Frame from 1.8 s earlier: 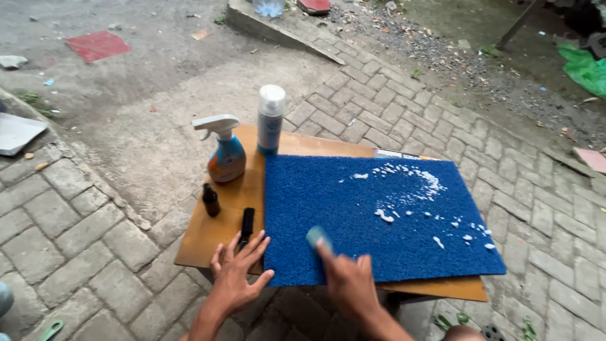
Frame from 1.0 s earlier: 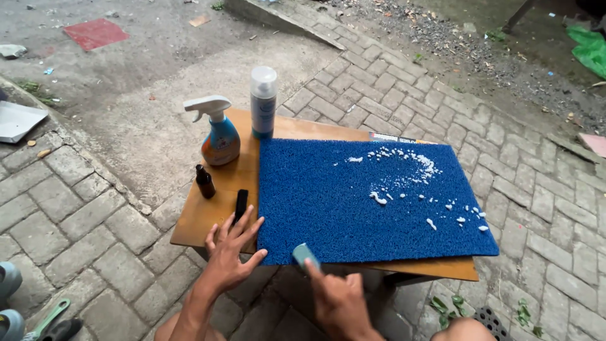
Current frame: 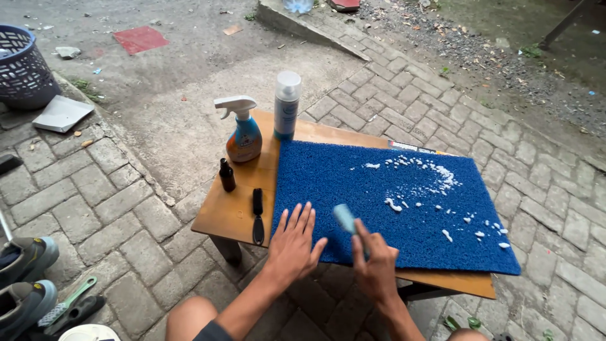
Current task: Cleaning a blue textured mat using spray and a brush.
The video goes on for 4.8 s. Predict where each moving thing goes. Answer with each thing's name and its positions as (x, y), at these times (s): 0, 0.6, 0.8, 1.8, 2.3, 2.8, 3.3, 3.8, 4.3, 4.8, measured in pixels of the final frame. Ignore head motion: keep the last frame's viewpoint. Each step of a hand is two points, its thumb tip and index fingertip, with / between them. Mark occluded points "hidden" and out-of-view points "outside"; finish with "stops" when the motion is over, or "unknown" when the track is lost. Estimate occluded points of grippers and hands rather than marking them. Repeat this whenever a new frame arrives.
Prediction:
light blue scrub brush: (349, 225) (345, 198) (274, 226) (275, 200) (374, 192) (380, 200) (306, 189) (222, 209) (224, 205) (231, 202)
white and teal aerosol can: (286, 112) (286, 112) (286, 112) (370, 209) (391, 285) (395, 282) (400, 310) (406, 270) (404, 259) (385, 263)
clear plastic can cap: (289, 84) (289, 84) (289, 84) (391, 157) (405, 226) (407, 226) (346, 207) (253, 222) (250, 220) (255, 221)
left hand: (324, 238)/(311, 209) (299, 271)/(287, 243) (286, 235)/(299, 228) (303, 209)/(315, 212) (417, 228)/(390, 212) (415, 227)/(386, 215) (351, 207)/(326, 195) (250, 218)/(240, 213) (239, 213)/(242, 216) (247, 213)/(247, 214)
right hand: (353, 242)/(355, 223) (353, 220)/(350, 205) (290, 247)/(285, 230) (373, 194)/(352, 181) (397, 266)/(373, 252) (381, 260)/(376, 242) (404, 288)/(380, 265) (411, 251)/(408, 243) (392, 251)/(399, 236) (374, 258)/(383, 244)

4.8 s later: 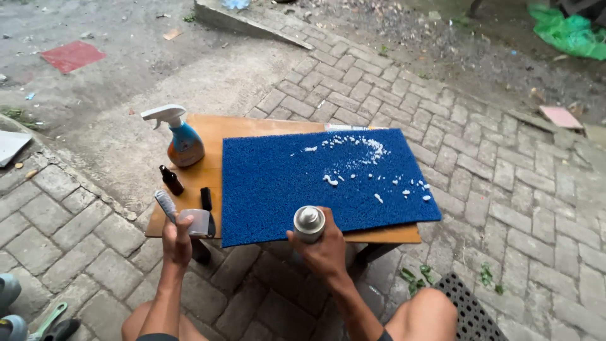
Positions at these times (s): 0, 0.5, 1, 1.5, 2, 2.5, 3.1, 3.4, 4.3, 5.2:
light blue scrub brush: (169, 210) (170, 212) (167, 219) (166, 225) (167, 224) (162, 224) (162, 227) (161, 227) (160, 227) (276, 243)
white and teal aerosol can: (307, 233) (289, 242) (289, 253) (315, 265) (329, 263) (335, 246) (331, 208) (342, 235) (385, 283) (310, 306)
clear plastic can cap: (195, 223) (196, 224) (193, 231) (189, 236) (193, 235) (188, 235) (189, 238) (187, 238) (188, 238) (293, 262)
left hand: (186, 217)/(189, 218) (187, 218)/(190, 220) (185, 223)/(187, 225) (185, 229)/(187, 231) (186, 230)/(188, 233) (183, 232)/(186, 234) (179, 234)/(183, 234) (179, 234)/(185, 234) (181, 237)/(183, 232) (305, 276)/(282, 256)
right hand: (295, 231)/(305, 218) (280, 231)/(290, 217) (311, 223)/(282, 225) (307, 247)/(323, 208) (308, 250)/(321, 218) (316, 234)/(328, 204) (308, 193)/(322, 166) (318, 227)/(332, 197) (366, 271)/(395, 231) (291, 303)/(309, 237)

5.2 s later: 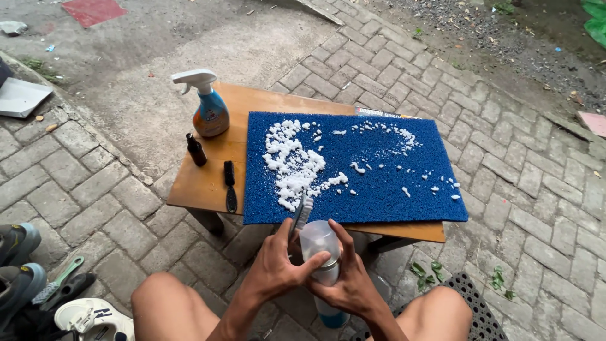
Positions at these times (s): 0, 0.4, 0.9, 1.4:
light blue scrub brush: (299, 220) (293, 221) (296, 225) (298, 244)
white and teal aerosol can: (327, 287) (326, 293) (333, 281) (389, 239)
clear plastic can cap: (319, 242) (316, 245) (330, 234) (416, 199)
left hand: (327, 257)/(303, 233) (325, 259)/(309, 229) (324, 261)/(306, 243) (317, 259)/(311, 254)
right hand: (307, 281)/(333, 218) (306, 283)/(330, 218) (324, 259)/(346, 214) (405, 222)/(395, 199)

